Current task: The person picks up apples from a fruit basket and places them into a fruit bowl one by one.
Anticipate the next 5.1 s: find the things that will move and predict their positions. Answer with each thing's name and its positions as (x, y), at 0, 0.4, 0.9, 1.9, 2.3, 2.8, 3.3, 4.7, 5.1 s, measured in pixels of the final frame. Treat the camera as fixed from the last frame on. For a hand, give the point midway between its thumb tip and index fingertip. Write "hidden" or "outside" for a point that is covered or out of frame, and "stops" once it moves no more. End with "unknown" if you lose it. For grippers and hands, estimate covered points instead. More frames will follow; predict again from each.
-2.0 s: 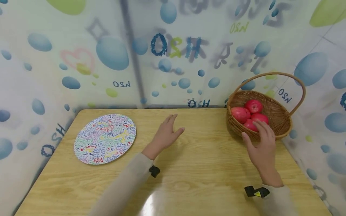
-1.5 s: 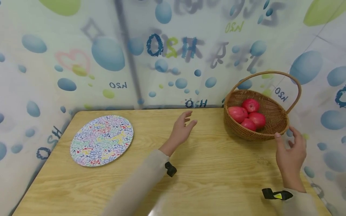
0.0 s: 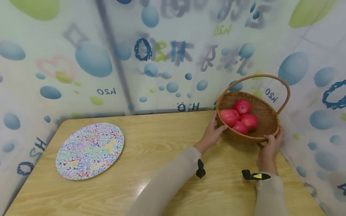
wicker basket with handle: (248, 116) (243, 116) (230, 116) (205, 116) (195, 118) (183, 120) (173, 119) stops
red apple: (229, 117) (224, 118) (210, 120) (187, 123) (178, 127) (167, 130) (157, 129) stops
red apple: (240, 128) (235, 128) (223, 129) (201, 132) (192, 134) (182, 137) (172, 136) stops
left hand: (219, 117) (214, 119) (202, 121) (177, 125) (166, 123) (153, 120) (144, 119) (151, 119) (162, 124)
right hand: (272, 130) (267, 128) (254, 125) (229, 124) (220, 125) (209, 126) (200, 120) (202, 112) (202, 112)

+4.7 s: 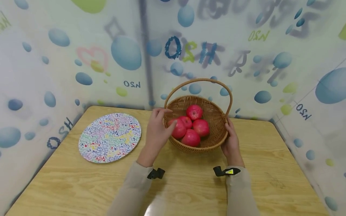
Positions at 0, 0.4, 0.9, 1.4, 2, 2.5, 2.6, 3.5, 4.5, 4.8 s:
red apple: (177, 129) (177, 128) (176, 128) (176, 129) (175, 129) (175, 129) (175, 129) (180, 126) (177, 121) (172, 123)
left hand: (172, 117) (181, 124) (181, 125) (181, 128) (179, 130) (178, 129) (178, 129) (181, 124) (180, 118) (173, 119)

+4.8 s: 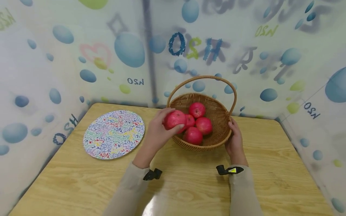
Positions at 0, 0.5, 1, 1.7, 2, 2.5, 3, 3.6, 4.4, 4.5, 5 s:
red apple: (175, 121) (172, 123) (164, 121) (137, 112) (132, 114) (131, 117) (131, 120) (130, 122) stops
left hand: (177, 118) (172, 119) (164, 116) (135, 107) (130, 108) (129, 112) (128, 116) (127, 117) (125, 118) (126, 117) (139, 110)

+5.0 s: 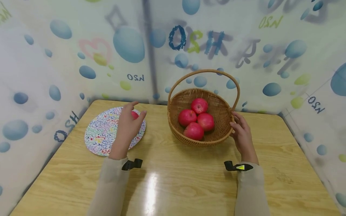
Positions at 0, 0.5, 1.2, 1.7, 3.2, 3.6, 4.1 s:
red apple: (194, 131) (194, 131) (194, 131) (195, 131) (196, 129) (197, 123) (191, 118)
left hand: (140, 107) (174, 115) (196, 121) (199, 125) (199, 130) (198, 120) (191, 115)

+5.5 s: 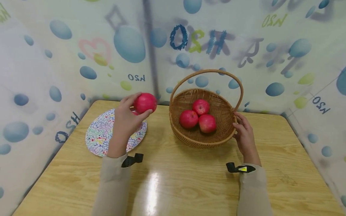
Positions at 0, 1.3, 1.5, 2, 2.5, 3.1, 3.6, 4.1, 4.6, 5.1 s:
red apple: (145, 104) (108, 121) (108, 123) (109, 122) (111, 122) (111, 122) (112, 122) stops
left hand: (144, 102) (105, 115) (105, 117) (104, 116) (105, 114) (105, 117) (109, 117) (108, 117) (108, 117) (107, 114)

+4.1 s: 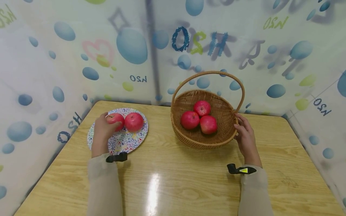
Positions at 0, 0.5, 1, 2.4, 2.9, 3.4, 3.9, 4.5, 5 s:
left hand: (110, 117) (110, 117) (109, 114) (110, 112) (117, 102) (132, 99) (149, 100) (177, 110) (190, 112)

